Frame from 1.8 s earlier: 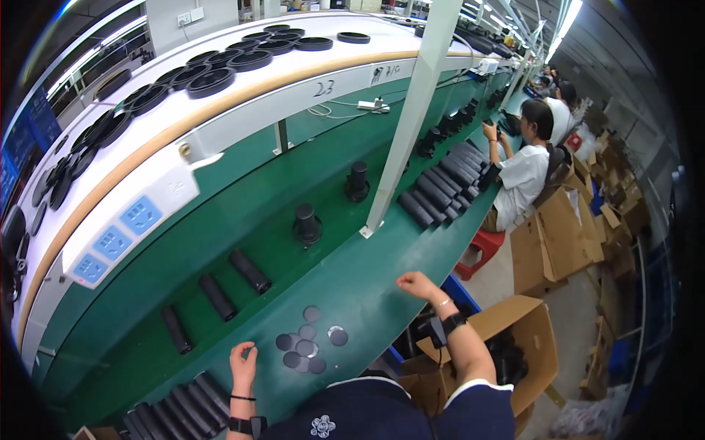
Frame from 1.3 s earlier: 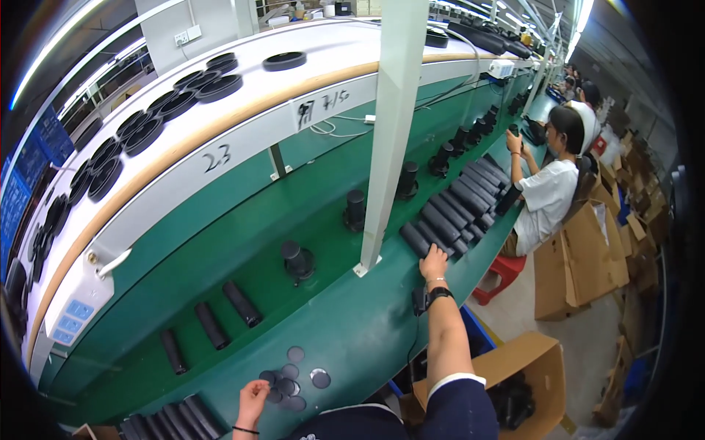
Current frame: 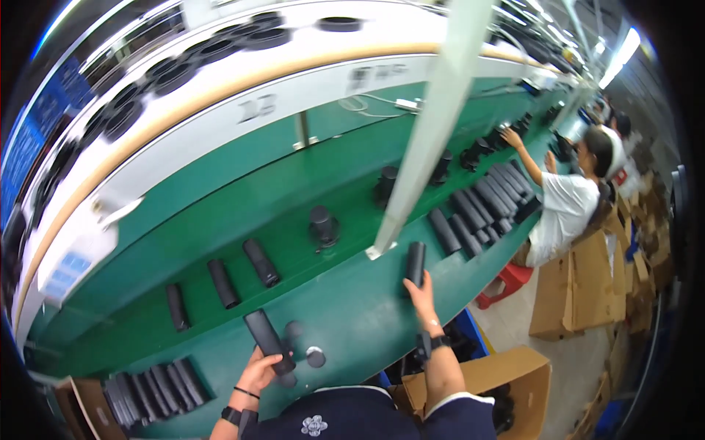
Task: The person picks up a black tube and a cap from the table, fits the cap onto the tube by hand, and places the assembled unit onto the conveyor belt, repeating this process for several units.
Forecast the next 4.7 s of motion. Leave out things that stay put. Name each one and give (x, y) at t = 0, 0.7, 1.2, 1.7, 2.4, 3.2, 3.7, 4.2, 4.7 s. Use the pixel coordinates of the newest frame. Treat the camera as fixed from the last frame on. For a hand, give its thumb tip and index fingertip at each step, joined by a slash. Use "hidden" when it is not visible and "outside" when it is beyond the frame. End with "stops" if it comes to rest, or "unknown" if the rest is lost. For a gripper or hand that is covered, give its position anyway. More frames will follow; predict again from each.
black tube: (269, 341) (142, 329) (134, 316) (130, 317) (140, 325) stops
black tube: (414, 267) (179, 335) (142, 310) (150, 321) stops
left hand: (281, 356)/(279, 342) (162, 335)/(148, 331) (157, 327)/(138, 318) (152, 327)/(143, 318) (213, 394)/(203, 387) (223, 399)/(208, 386) (220, 400)/(208, 391) (223, 403)/(213, 398) (215, 401)/(201, 380)
right hand: (406, 280)/(423, 269) (204, 342)/(196, 316) (167, 333)/(156, 312) (179, 322)/(173, 307) (218, 389)/(206, 364) (222, 400)/(218, 394) (221, 397)/(216, 392) (222, 402)/(218, 398) (236, 385)/(229, 374)

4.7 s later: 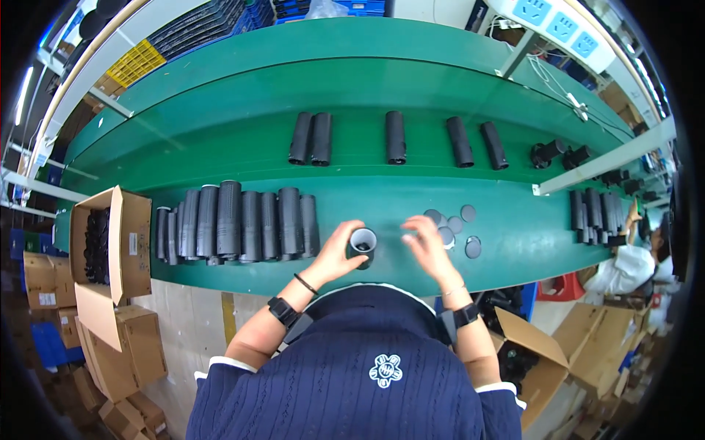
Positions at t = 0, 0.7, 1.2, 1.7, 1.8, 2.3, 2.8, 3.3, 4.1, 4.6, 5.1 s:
black tube: (361, 246) (357, 244) (380, 243) (377, 242) (379, 244) (374, 248) (371, 250) (371, 250) (374, 251) (373, 240) (349, 191)
round black cap: (425, 237) (420, 236) (445, 231) (414, 236) (409, 239) (390, 243) (391, 247) (391, 249) (383, 252) (374, 236) (333, 164)
left hand: (366, 258)/(363, 227) (371, 253)/(365, 224) (391, 261)/(388, 230) (389, 257)/(385, 228) (389, 258)/(385, 228) (394, 265)/(392, 230) (399, 260)/(393, 235) (397, 258)/(393, 237) (393, 263)/(388, 225) (380, 241)/(380, 220) (298, 208)/(297, 199)
right hand: (406, 245)/(406, 231) (425, 243)/(426, 223) (466, 232)/(442, 210) (427, 242)/(413, 220) (413, 249)/(407, 224) (398, 258)/(395, 227) (400, 262)/(395, 235) (397, 261)/(393, 236) (387, 248)/(379, 240) (389, 237)/(381, 230) (356, 217)/(362, 185)

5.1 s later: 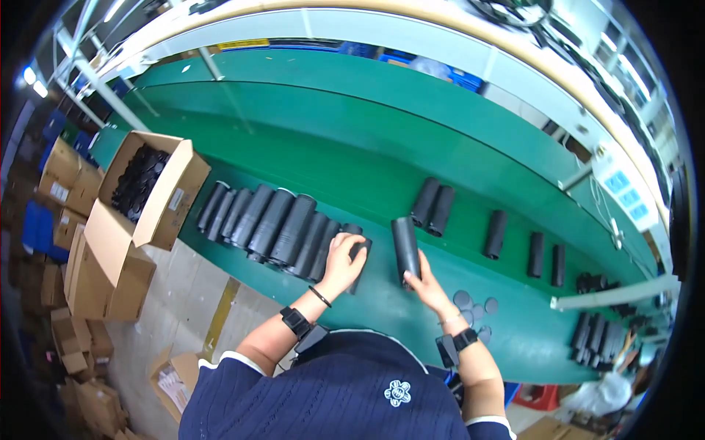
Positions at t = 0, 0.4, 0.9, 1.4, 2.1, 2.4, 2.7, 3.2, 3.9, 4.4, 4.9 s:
black tube: (407, 251) (390, 189) (430, 208) stops
black tube: hidden (302, 218) (335, 248) (408, 297) (408, 301) (409, 302) (411, 302) (403, 292) (411, 302) (412, 303) (408, 307)
round black cap: (402, 222) (390, 170) (432, 185) stops
round black cap: (462, 299) (462, 299) (462, 299) (462, 299) (462, 299) (462, 299) (462, 299) (464, 297) (457, 308) (449, 309) (427, 310)
left hand: (362, 249)/(364, 241) (311, 235)/(301, 204) (340, 260)/(323, 205) (408, 309)/(416, 277) (407, 315)/(407, 307) (407, 316)/(407, 308) (406, 316)/(407, 309) (403, 304)/(413, 275) (414, 317)/(421, 289) (414, 318)/(424, 292) (414, 328)/(429, 297)
right hand: (404, 276)/(418, 250) (382, 207)/(391, 187) (373, 246)/(378, 208) (407, 309)/(420, 286) (411, 316)/(414, 309) (412, 316)/(415, 311) (411, 318)/(415, 311) (454, 307)/(459, 289) (479, 307)/(462, 290) (451, 319)/(451, 295) (421, 325)/(431, 300)

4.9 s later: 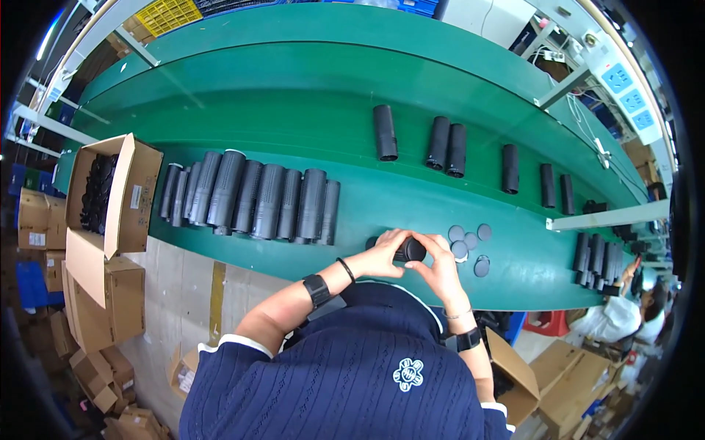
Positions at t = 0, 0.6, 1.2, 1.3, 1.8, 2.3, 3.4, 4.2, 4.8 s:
black tube: (393, 249) (392, 248) (391, 247) (391, 249) (389, 252) (379, 242) (321, 123) (340, 124) (340, 124)
black tube: (329, 212) (329, 212) (329, 212) (329, 212) (329, 212) (329, 212) (329, 212) (405, 237) (422, 239)
round black cap: (415, 249) (415, 250) (409, 250) (407, 252) (403, 259) (381, 228) (328, 105) (347, 102) (347, 102)
left hand: (406, 270)/(415, 232) (417, 263)/(416, 240) (409, 261)/(412, 230) (409, 262)/(411, 228) (408, 272)/(415, 231) (388, 226)/(396, 214) (331, 143)/(320, 116) (402, 255)/(404, 214) (413, 256)/(412, 243)
right hand: (412, 266)/(417, 236) (413, 268)/(418, 241) (413, 257)/(413, 237) (412, 255)/(408, 239) (411, 255)/(404, 244) (395, 247)/(399, 224) (412, 263)/(411, 258) (404, 248)/(417, 221) (423, 256)/(423, 248)

